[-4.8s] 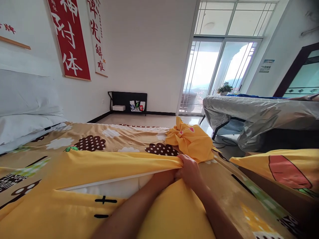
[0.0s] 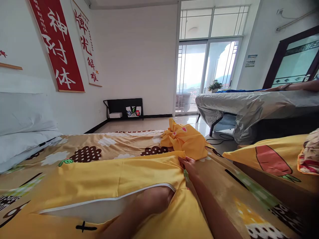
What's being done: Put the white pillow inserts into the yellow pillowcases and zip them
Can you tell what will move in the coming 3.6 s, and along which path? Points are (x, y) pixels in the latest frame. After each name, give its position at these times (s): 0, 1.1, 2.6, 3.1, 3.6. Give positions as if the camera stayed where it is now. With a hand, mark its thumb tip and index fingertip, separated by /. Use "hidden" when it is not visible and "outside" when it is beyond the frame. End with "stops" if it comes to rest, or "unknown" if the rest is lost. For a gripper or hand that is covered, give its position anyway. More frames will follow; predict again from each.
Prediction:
yellow zippered pillowcase: (120, 199) (88, 214) (80, 224) (90, 207) (101, 192)
right hand: (177, 156)/(180, 161) (165, 104)/(169, 106) (156, 95)/(163, 96) (156, 102)/(158, 103) (156, 108)/(157, 110)

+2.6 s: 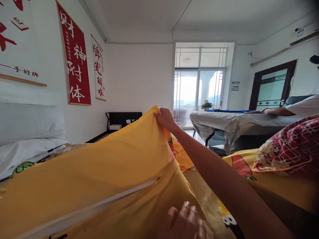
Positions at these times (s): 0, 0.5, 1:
yellow zippered pillowcase: (110, 189) (114, 182) (117, 178)
left hand: (192, 224)/(196, 216) (116, 198)/(123, 199) (124, 190)/(128, 194)
right hand: (156, 115)/(160, 116) (156, 119)/(158, 120) (156, 123)/(157, 124)

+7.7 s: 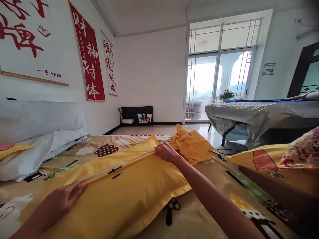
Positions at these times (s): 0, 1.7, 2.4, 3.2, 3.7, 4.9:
yellow zippered pillowcase: (120, 189) (145, 186) (146, 177) (151, 167) (151, 165) (149, 169)
white pillow insert: hidden (139, 162) (139, 154) (144, 154) stops
left hand: (87, 182)/(82, 189) (101, 164)/(98, 171) (110, 160)/(105, 166) (167, 154)/(167, 156) (173, 161)/(175, 164) (176, 163)/(177, 166)
right hand: (156, 154)/(158, 153) (189, 167)/(193, 177) (192, 161)/(192, 166) (180, 160)/(177, 159) (184, 162)/(181, 162) (181, 162)/(181, 165)

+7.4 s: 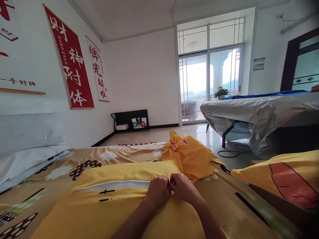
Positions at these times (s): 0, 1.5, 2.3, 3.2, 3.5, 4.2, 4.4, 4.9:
yellow zippered pillowcase: (127, 202) (126, 205) (126, 206) (129, 206) (129, 207) (126, 209) stops
left hand: (168, 186)/(168, 187) (166, 182)/(167, 186) (163, 182)/(166, 185) (149, 181)/(149, 185) (143, 181)/(144, 185) (127, 183)/(126, 190) (126, 183)/(125, 191) (115, 184)/(113, 193)
right hand: (173, 184)/(172, 188) (173, 187)/(169, 185) (171, 186)/(169, 187) (159, 186)/(153, 185) (158, 187)/(156, 194) (148, 199)/(138, 196) (136, 213)/(126, 200) (133, 213)/(126, 199)

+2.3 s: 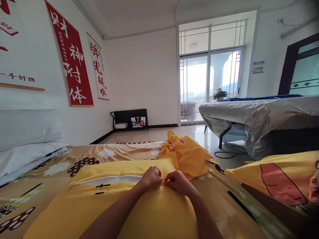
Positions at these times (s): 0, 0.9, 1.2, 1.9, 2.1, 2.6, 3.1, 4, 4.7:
left hand: (159, 179)/(161, 182) (145, 177)/(145, 182) (139, 178)/(140, 182) (124, 179)/(123, 186) (123, 179)/(122, 187) (112, 180)/(110, 188) (109, 180)/(107, 184) (111, 178)/(107, 183) (105, 178)/(103, 184)
right hand: (166, 183)/(164, 184) (155, 183)/(149, 181) (154, 184)/(151, 190) (144, 194)/(134, 192) (132, 207)/(123, 194) stops

